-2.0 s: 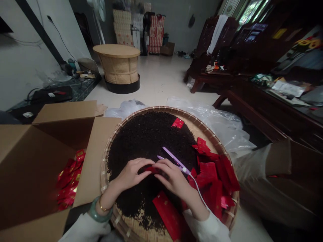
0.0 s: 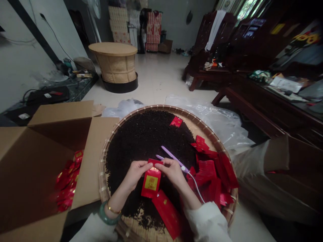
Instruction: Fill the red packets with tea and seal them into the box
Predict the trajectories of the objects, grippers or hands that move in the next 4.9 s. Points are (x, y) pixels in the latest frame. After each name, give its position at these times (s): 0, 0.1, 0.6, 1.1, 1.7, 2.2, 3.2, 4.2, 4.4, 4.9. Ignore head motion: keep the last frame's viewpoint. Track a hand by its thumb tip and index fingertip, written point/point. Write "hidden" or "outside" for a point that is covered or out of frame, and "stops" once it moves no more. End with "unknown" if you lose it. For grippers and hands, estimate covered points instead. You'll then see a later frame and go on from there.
red tea packet with gold label: (152, 179) (152, 180) (150, 174) (150, 172) (151, 180) (151, 178) (152, 166) (151, 163) (149, 168) (147, 171)
purple heat sealer: (173, 159) (173, 159) (173, 159) (172, 156) (161, 165) (162, 161) (163, 152) (166, 152) (163, 156) (162, 158)
left hand: (154, 164)/(155, 168) (154, 163)/(155, 167) (159, 171)/(158, 167) (158, 173)/(158, 167) (160, 181)/(158, 177) (150, 158)/(161, 170) (153, 150)/(161, 158) (155, 148)/(159, 154) (156, 151)/(157, 150) (156, 154)/(157, 155)
right hand: (154, 163)/(158, 170) (154, 163)/(160, 170) (162, 154)/(162, 154) (171, 158)/(172, 149) (159, 168)/(155, 161) (160, 161)/(155, 161) (162, 153)/(157, 151) (164, 153)/(160, 150) (161, 157)/(157, 154) (159, 159)/(155, 158)

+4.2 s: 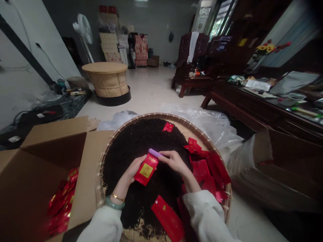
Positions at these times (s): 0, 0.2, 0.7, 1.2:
red tea packet with gold label: (147, 169) (145, 174) (143, 177) (143, 178)
purple heat sealer: (159, 156) (156, 160) (155, 162) (155, 163)
right hand: (157, 157)/(154, 156) (155, 162)/(152, 160) (154, 164)/(151, 164) (154, 165)/(151, 164)

